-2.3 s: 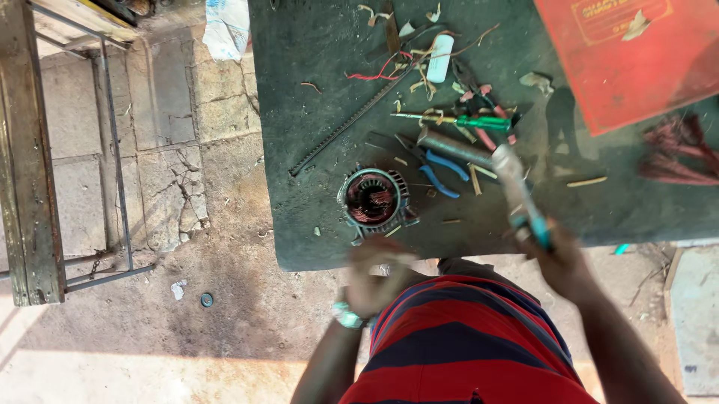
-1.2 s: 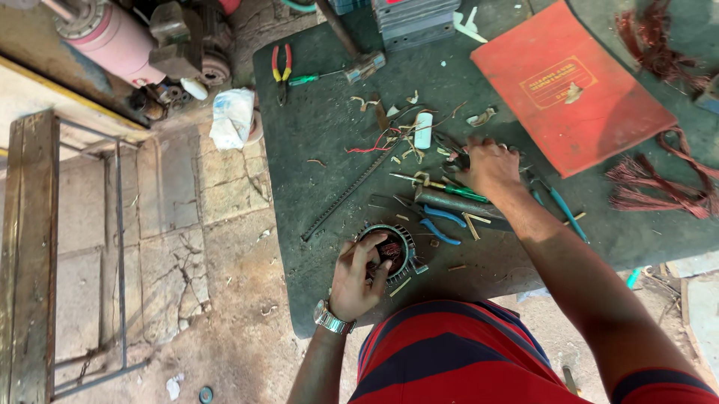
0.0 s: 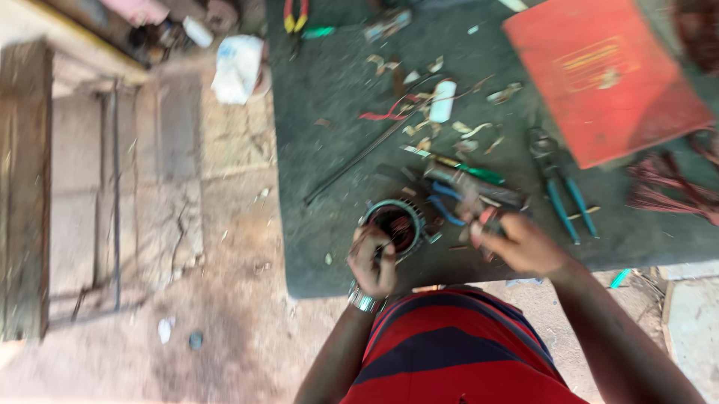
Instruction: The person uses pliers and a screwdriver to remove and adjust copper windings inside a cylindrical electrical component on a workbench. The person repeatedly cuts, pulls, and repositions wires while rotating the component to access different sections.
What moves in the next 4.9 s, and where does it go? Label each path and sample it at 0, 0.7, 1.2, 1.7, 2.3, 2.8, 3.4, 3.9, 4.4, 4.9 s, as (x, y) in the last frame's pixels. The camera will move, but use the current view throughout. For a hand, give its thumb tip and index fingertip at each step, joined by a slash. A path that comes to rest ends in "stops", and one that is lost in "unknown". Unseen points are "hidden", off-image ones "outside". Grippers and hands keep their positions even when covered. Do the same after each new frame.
red and black pliers: (479, 213) (420, 257) (409, 250) (414, 255) (528, 187) (520, 173) stops
left hand: (389, 247)/(387, 245) (389, 249)/(387, 245) (391, 253)/(388, 249) (394, 253)/(389, 249) (400, 247)/(389, 234) (394, 247)/(378, 216) (376, 228)/(359, 209) (360, 238)/(344, 228) (394, 239)/(380, 215) (395, 239)/(404, 223)
right hand: (476, 231)/(470, 225) (431, 271)/(420, 267) (421, 270)/(413, 256) (423, 278)/(425, 258) (518, 216)/(518, 195) (417, 235)/(403, 211) (403, 225)/(398, 212) (423, 208)/(418, 199) (485, 179)/(484, 167) (480, 188)/(483, 170)

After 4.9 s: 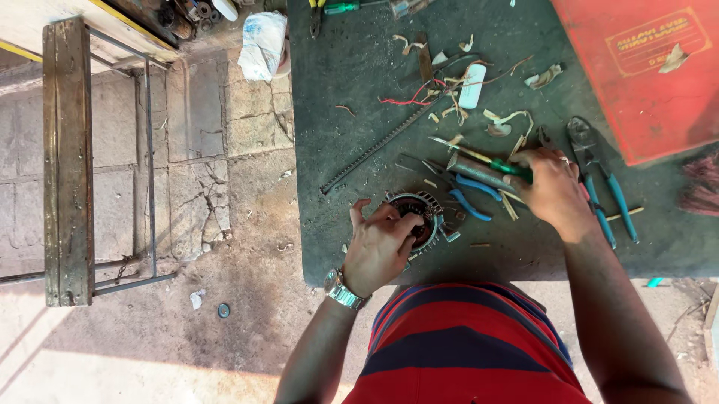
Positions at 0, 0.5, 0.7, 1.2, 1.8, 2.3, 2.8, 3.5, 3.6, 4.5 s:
motor stator with copper windings: (411, 221) (408, 224) (408, 224) (414, 227) (410, 234) (411, 236) (413, 234) (410, 231) (412, 234) (414, 242)
green-handled screwdriver: (492, 163) (548, 161) (562, 202) (483, 245) (464, 246) (503, 202) (508, 246) (487, 251) (487, 250) (405, 225)
left hand: (410, 236)/(420, 220) (366, 205)/(361, 197) (376, 192)/(379, 181) (394, 197)/(404, 199) (395, 214)/(392, 210) (389, 216)/(390, 214) (389, 214)/(390, 211) (392, 205)/(389, 200) (397, 204)/(393, 194) (396, 211)/(404, 204)
right hand: (507, 182)/(512, 162) (568, 161)/(578, 153) (620, 198)/(611, 185) (506, 248)/(532, 232) (477, 239)/(507, 229) (528, 187)/(541, 184) (523, 241)/(549, 228) (487, 249)/(492, 245) (498, 241)/(499, 246) (391, 226)/(406, 228)

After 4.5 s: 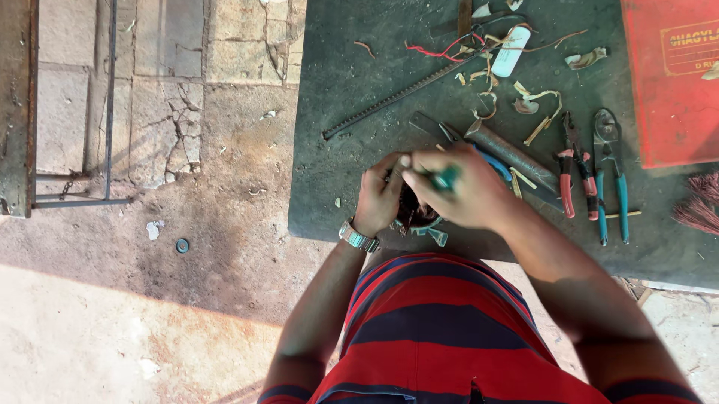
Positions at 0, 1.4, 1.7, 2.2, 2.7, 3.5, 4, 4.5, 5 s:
motor stator with copper windings: (417, 204) (415, 190) (410, 192) (416, 189) (408, 188) stops
teal-handled cable cutters: (610, 168) (610, 168) (614, 155) (611, 173) (576, 186) (449, 222) (428, 208) (440, 236) (460, 252)
green-handled screwdriver: (443, 180) (519, 124) (512, 123) stops
left hand: (404, 169)/(413, 163) (409, 200)/(417, 161) (415, 191)/(418, 163) (420, 182)/(423, 149) (474, 254)/(465, 245) (482, 240)/(491, 245) (460, 231)/(486, 229) (441, 205)/(477, 223) (449, 238)/(458, 231)
right hand: (407, 182)/(422, 186) (540, 174)/(528, 163) (587, 188)/(611, 172) (589, 219)/(618, 189) (579, 231)/(569, 229) (473, 200)/(476, 195) (483, 245)/(459, 202) (461, 296)/(450, 278) (491, 283)/(475, 231)

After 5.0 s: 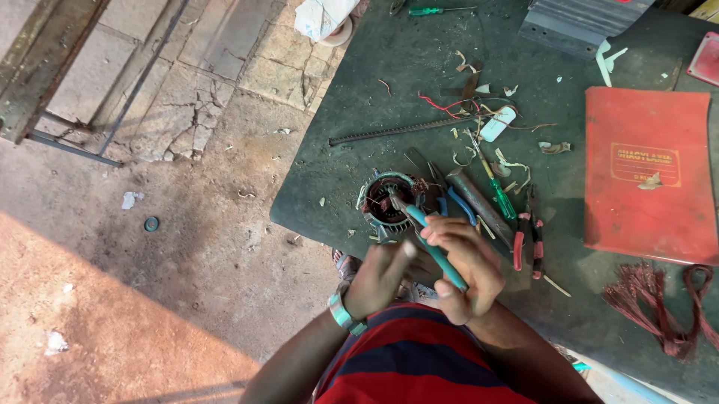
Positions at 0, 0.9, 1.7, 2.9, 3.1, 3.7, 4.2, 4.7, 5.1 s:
motor stator with copper windings: (390, 201) (386, 193) (381, 195) (395, 213) (395, 217) (399, 224) (398, 213) (405, 210) (405, 216)
teal-handled cable cutters: (421, 227) (420, 228) (421, 197) (425, 250) (425, 262) (422, 274) (421, 234) (427, 251) (429, 262)
left hand: (415, 248)/(424, 253) (435, 235)/(423, 189) (384, 187)/(378, 163) (410, 179)/(392, 182) (409, 184)/(390, 185) (414, 193)/(395, 190) (398, 167)/(394, 177) (418, 181)/(403, 186) (419, 192)/(404, 190)
right hand: (440, 281)/(438, 235) (459, 212)/(448, 229) (468, 176)/(467, 201) (447, 295)/(445, 282) (441, 315)/(443, 283) (441, 326)/(434, 291) (435, 270)/(416, 252) (457, 295)/(465, 245) (443, 312)/(443, 309)

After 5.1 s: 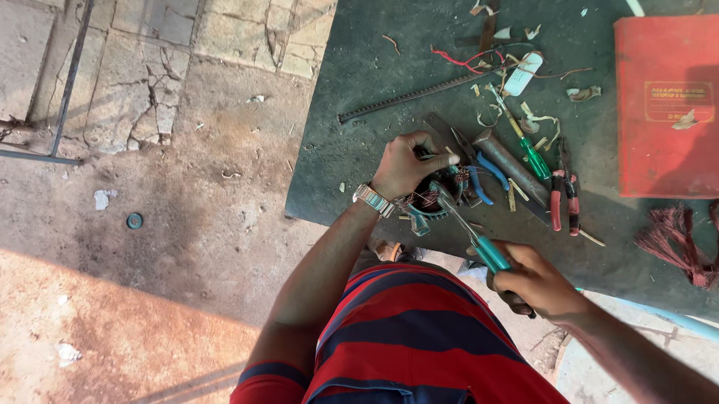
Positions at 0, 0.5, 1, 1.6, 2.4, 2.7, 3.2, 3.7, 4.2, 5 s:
motor stator with copper windings: (434, 185) (436, 194) (428, 185) (428, 186) (428, 192) (427, 192) (422, 191) (424, 192) (423, 191) (425, 199)
teal-handled cable cutters: (472, 233) (456, 253) (459, 227) (472, 219) (462, 248) (452, 250) (456, 242) (462, 221) (462, 238) (447, 256)
left hand: (455, 161)/(434, 159) (449, 176)/(430, 172) (433, 151)/(417, 159) (448, 160)/(427, 158) (446, 177)/(426, 174) (442, 180)/(426, 176) (440, 167)/(422, 169) (447, 169)/(428, 165) (445, 164)/(428, 162) (443, 179)/(423, 177)
right hand: (493, 282)/(488, 277) (474, 307)/(461, 258) (472, 279)/(460, 252) (519, 260)/(500, 207) (492, 298)/(464, 251) (485, 305)/(457, 260) (479, 290)/(449, 249) (482, 260)/(476, 203) (482, 280)/(458, 243) (466, 305)/(457, 263)

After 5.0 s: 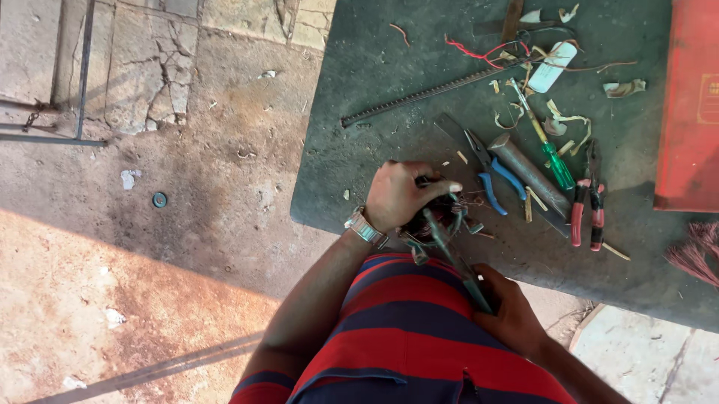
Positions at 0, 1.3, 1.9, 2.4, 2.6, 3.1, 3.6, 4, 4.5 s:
teal-handled cable cutters: (458, 263) (428, 255) (429, 244) (529, 224) (523, 200) (495, 170) (493, 154) stops
left hand: (455, 189)/(434, 182) (433, 280)/(445, 286) (416, 268)/(422, 295) (513, 375)/(496, 338) outside outside outside outside (425, 303)/(415, 283)
right hand: (475, 314)/(469, 269) (438, 275)/(431, 278) (457, 261)/(451, 271) (534, 232)/(508, 219) (514, 232)/(517, 207) (517, 212)/(519, 196) (510, 202)/(515, 180) (503, 202)/(506, 184) (465, 221)/(464, 197)

